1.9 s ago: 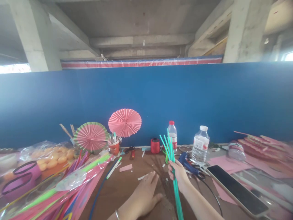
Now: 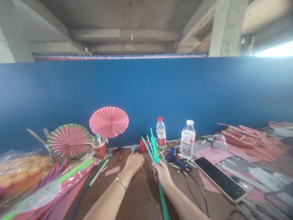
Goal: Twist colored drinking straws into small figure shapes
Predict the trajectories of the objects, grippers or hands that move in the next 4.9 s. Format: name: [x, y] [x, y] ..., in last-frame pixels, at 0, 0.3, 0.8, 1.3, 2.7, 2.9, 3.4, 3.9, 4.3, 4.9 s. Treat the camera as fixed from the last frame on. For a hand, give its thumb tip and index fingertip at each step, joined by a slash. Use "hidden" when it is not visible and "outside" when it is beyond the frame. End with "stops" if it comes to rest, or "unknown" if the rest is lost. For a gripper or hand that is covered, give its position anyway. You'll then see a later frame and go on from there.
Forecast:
white paper strip: hidden hidden hidden hidden [129, 170] [132, 167] [133, 168] [128, 164] [124, 162] [124, 162]
left hand: [143, 162]/[143, 164] [144, 162]/[143, 162] [143, 161]/[142, 163] [143, 162]/[144, 164] [131, 167]/[131, 163] [133, 168]/[133, 167] [133, 166]/[134, 167] [126, 156]/[128, 156] [124, 154]/[125, 154] [118, 165]/[121, 168]

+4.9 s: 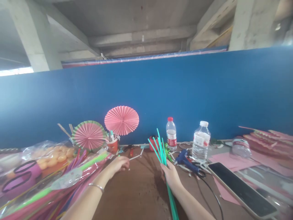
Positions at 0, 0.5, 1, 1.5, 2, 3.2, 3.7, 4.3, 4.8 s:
bundle of green straws: [165, 172] [164, 175] [164, 174] [164, 174] [164, 174] [163, 167] [158, 168] [134, 183] [115, 185]
small pink paper scrap: [120, 161] [120, 161] [120, 161] [121, 155] stops
left hand: [129, 160]/[131, 163] [126, 172]/[129, 172] [129, 169]/[130, 170] [126, 164]/[128, 167] [128, 168]/[130, 171] [141, 152]/[141, 150] [140, 152]/[141, 153] [141, 168]/[143, 169] [129, 168]/[129, 160]
right hand: [161, 164]/[164, 168] [161, 165]/[164, 170] [161, 165]/[163, 169] [161, 165]/[164, 169] [160, 165]/[163, 169] [160, 165]/[162, 169] [158, 162]/[159, 168] [143, 180]/[143, 183] [146, 175]/[148, 179]

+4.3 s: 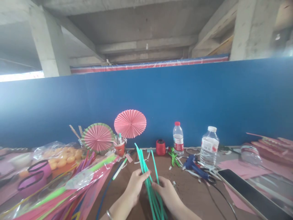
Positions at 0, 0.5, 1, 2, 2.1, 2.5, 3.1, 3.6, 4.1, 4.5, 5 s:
bundle of green straws: [149, 183] [127, 186] [123, 165] stops
green straw: hidden [155, 177] [148, 179] [152, 162] [151, 163] [148, 155] [154, 150] [147, 149] [148, 150] [147, 150] [146, 152]
left hand: [150, 171]/[151, 172] [137, 170]/[137, 163] [151, 172]/[153, 176] [148, 169]/[148, 168] [146, 168]/[146, 166] [141, 163]/[140, 160] [146, 168]/[147, 170] [146, 164]/[148, 169] [146, 165]/[148, 170] [147, 166]/[149, 171] [151, 171]/[149, 175]
right hand: [153, 183]/[152, 187] [156, 179]/[157, 183] [158, 176]/[157, 183] [157, 162]/[152, 162] [157, 163]/[153, 163] [157, 163]/[158, 168] [160, 156]/[160, 157] [153, 163]/[152, 166] [153, 163]/[152, 166] [153, 165]/[151, 167] [151, 169]/[150, 172]

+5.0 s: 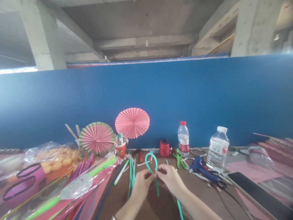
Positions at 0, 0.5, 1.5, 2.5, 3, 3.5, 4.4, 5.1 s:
green straw: [151, 154] [144, 153] [149, 152] [165, 144] [174, 152] [170, 150] [172, 160] [166, 170]
left hand: [156, 174]/[155, 179] [153, 172]/[151, 177] [151, 171]/[152, 172] [157, 176]/[157, 175] [154, 174]/[157, 177] [157, 176]/[157, 179] [156, 185]/[159, 186] [153, 181]/[157, 182]
right hand: [157, 172]/[156, 175] [155, 178]/[156, 182] [155, 185]/[157, 190] [157, 172]/[159, 177] [156, 168]/[157, 173] [156, 173]/[157, 176] [169, 160]/[169, 163] [175, 161]/[175, 164]

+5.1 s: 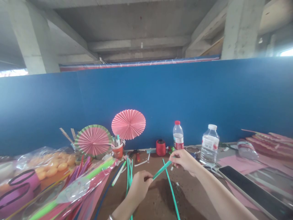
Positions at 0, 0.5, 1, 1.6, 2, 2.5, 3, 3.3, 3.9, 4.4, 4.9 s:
green straw: [163, 169] [165, 168] [163, 170] [164, 168] [164, 169] [165, 171] [166, 171] [165, 171] [155, 175] [151, 174] [149, 172]
green straw: [171, 187] [171, 187] [171, 187] [171, 187] [171, 187] [171, 187] [171, 187] [171, 187] [171, 187] [178, 185] [183, 155]
left hand: [151, 180]/[154, 181] [152, 181]/[154, 181] [152, 181]/[154, 181] [151, 181]/[154, 182] [152, 182]/[154, 182] [153, 183]/[155, 185] [153, 185]/[155, 187] [152, 184]/[155, 187] [159, 174]/[161, 174] [153, 169]/[153, 166] [150, 165]/[148, 165]
right hand: [170, 159]/[171, 162] [174, 163]/[170, 160] [175, 163]/[172, 162] [175, 161]/[171, 158] [177, 160]/[174, 160] [176, 160]/[174, 160] [177, 160]/[175, 162] [176, 160]/[175, 162] [169, 156]/[165, 155] [169, 172]/[169, 174] [167, 154]/[164, 151]

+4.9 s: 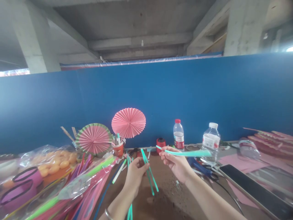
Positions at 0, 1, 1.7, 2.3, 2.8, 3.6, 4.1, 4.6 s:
green straw: [149, 170] [147, 170] [152, 173] [153, 168] [148, 159] [149, 157] [151, 157] [152, 162]
green straw: [182, 153] [180, 179] [159, 158] [163, 157] [150, 156] [147, 161] [146, 155] [149, 159]
left hand: [150, 164]/[147, 163] [145, 164]/[146, 158] [151, 170]/[152, 171] [149, 167]/[154, 164] [149, 161]/[149, 168] [148, 162]/[148, 162] [146, 158]/[146, 161] [149, 162]/[150, 166]
right hand: [167, 152]/[163, 150] [154, 167]/[149, 165] [159, 158]/[157, 158] [159, 158]/[159, 159] [153, 165]/[151, 167] [160, 162]/[155, 164] [164, 163]/[158, 164] [155, 168]/[151, 165]

